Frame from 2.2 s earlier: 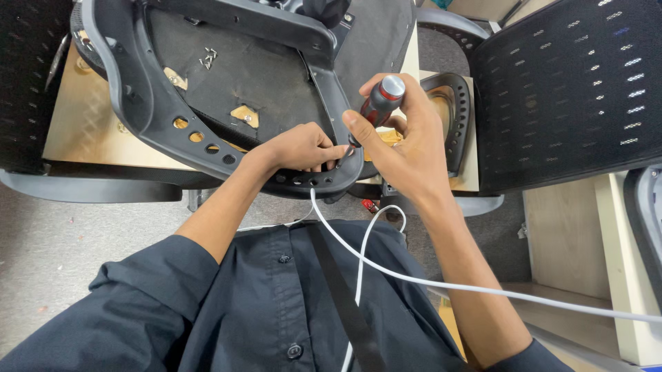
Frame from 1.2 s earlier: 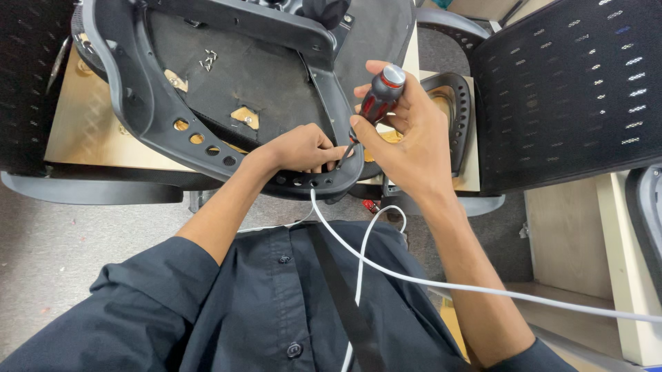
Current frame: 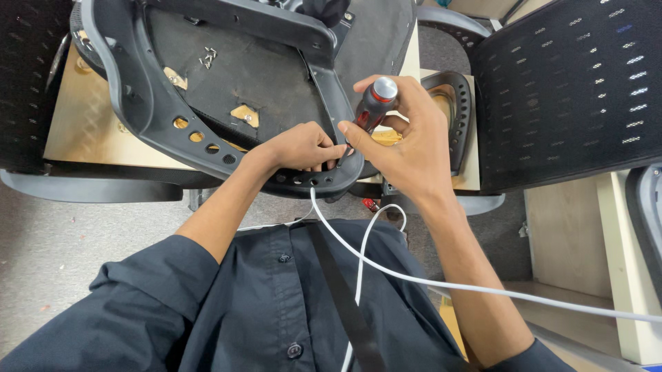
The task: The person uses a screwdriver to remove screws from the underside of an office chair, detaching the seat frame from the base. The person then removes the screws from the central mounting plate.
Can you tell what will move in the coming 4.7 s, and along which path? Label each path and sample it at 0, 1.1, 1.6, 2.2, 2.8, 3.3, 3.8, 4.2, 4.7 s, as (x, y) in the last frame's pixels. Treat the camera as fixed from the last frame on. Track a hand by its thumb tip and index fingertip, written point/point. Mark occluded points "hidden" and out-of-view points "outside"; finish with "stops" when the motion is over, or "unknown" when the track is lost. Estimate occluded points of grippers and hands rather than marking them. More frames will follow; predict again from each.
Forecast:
red and black screwdriver: (369, 114) (382, 116) (371, 107) (381, 106) (403, 103) (403, 103) (420, 104) (425, 103) (414, 105)
left hand: (348, 150)/(324, 168) (350, 150)/(325, 168) (349, 150)/(324, 168) (330, 156)/(334, 159) (338, 166)/(333, 161) (333, 167)/(326, 165) (335, 166)/(332, 164) (334, 208)/(335, 160) (337, 209)/(333, 164)
right hand: (345, 128)/(361, 90) (364, 132)/(367, 86) (352, 123)/(375, 76) (366, 118)/(394, 60) (388, 105)/(419, 70) (388, 104)/(420, 70) (428, 92)/(455, 71) (423, 94)/(460, 67) (405, 101)/(442, 68)

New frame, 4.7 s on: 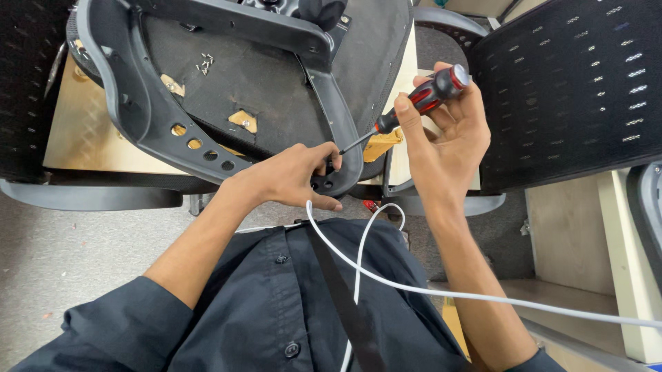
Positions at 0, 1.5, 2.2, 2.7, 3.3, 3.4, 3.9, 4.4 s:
red and black screwdriver: (410, 107) (364, 123) (382, 133) (383, 137) (389, 145) (391, 139) (388, 151) (382, 153)
right hand: (400, 103)/(437, 70) (356, 137)/(357, 99) (370, 148)/(375, 100) (361, 154)/(382, 101) (361, 160)/(380, 118) (366, 155)/(388, 107) (363, 162)/(382, 129) (367, 166)/(376, 128)

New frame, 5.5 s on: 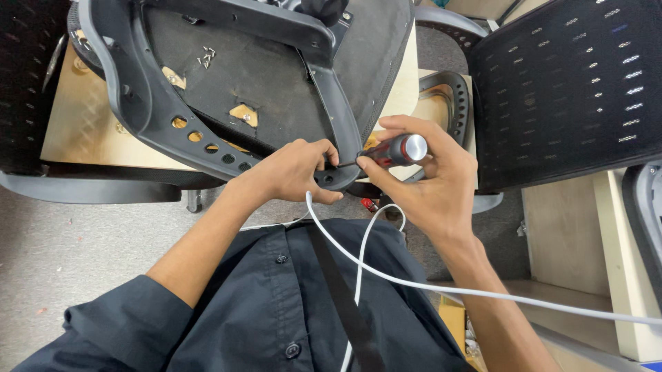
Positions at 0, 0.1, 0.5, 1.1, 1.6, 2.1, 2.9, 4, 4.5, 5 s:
red and black screwdriver: (385, 155) (387, 155) (396, 151) (417, 141) (416, 140) (415, 140) (413, 139) (382, 123) (386, 121) (391, 123)
left hand: (335, 200)/(329, 163) (334, 200)/(328, 163) (335, 201)/(330, 162) (338, 165)/(335, 159) (336, 169)/(331, 166) (335, 168)/(330, 163) (319, 133)/(310, 144) (210, 70)/(199, 64) (313, 125)/(306, 121) (343, 197)/(324, 161)
right hand: (364, 165)/(386, 119) (370, 163)/(388, 120) (379, 157)/(401, 113) (400, 144)/(431, 103) (400, 144)/(427, 104) (397, 143)/(427, 103) (396, 142)/(425, 101) (362, 128)/(387, 89) (368, 125)/(394, 88) (374, 126)/(401, 91)

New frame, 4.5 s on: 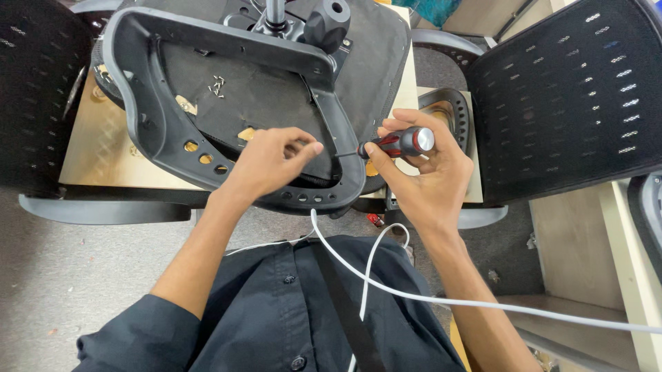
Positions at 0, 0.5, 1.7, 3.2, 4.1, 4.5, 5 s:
red and black screwdriver: (389, 146) (394, 147) (354, 141) (326, 144) (315, 157) (322, 163) (313, 168)
black plastic armrest frame with holes: (184, 135) (185, 134) (170, 139) (172, 142) stops
left hand: (318, 148)/(312, 144) (349, 216)/(329, 181) (322, 187)/(312, 166) (329, 188)/(317, 157) (328, 189)/(316, 158) (329, 189)/(318, 164) (326, 191)/(318, 167)
right hand: (372, 150)/(396, 115) (377, 150)/(402, 117) (335, 151)/(357, 101) (335, 109)/(319, 135) (321, 137)/(305, 158) (317, 147)/(317, 173) (312, 148)/(306, 174)

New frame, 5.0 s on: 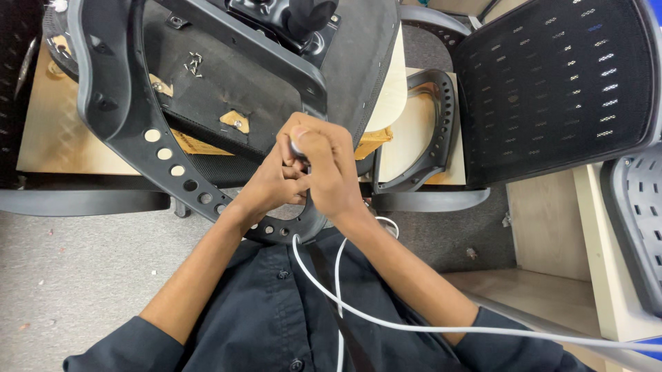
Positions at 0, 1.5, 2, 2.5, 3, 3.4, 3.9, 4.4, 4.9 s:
red and black screwdriver: (302, 153) (306, 138) (315, 144) (317, 144) (323, 135) (319, 153) (338, 140) (309, 154) (314, 147)
right hand: (301, 131)/(295, 159) (314, 109)/(296, 140) (310, 119)/(314, 156) (316, 116)/(311, 152) (336, 97)/(317, 132) (313, 136)/(318, 166) (348, 105)/(329, 139) (299, 135)/(304, 162) (310, 122)/(310, 156)

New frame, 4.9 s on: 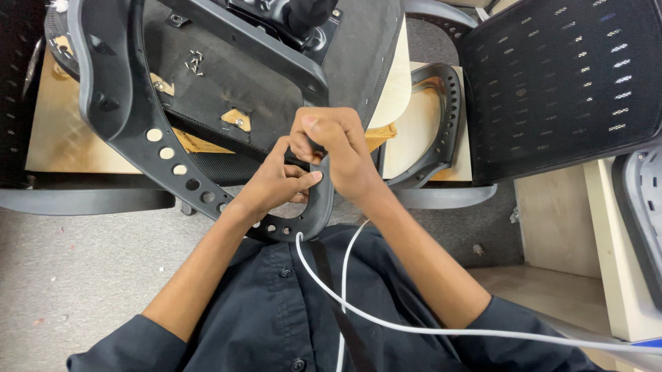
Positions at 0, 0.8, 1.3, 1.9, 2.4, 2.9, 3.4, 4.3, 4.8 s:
red and black screwdriver: (316, 145) (307, 156) (325, 138) (326, 152) (318, 163) (327, 152) (324, 152) (323, 138) (327, 146)
right hand: (312, 120)/(312, 154) (298, 138)/(313, 163) (333, 107)/(318, 140) (321, 141)/(313, 161) (313, 175)/(319, 188) (325, 132)/(321, 159) (327, 127)/(315, 150) (329, 109)/(315, 140) (327, 125)/(316, 150)

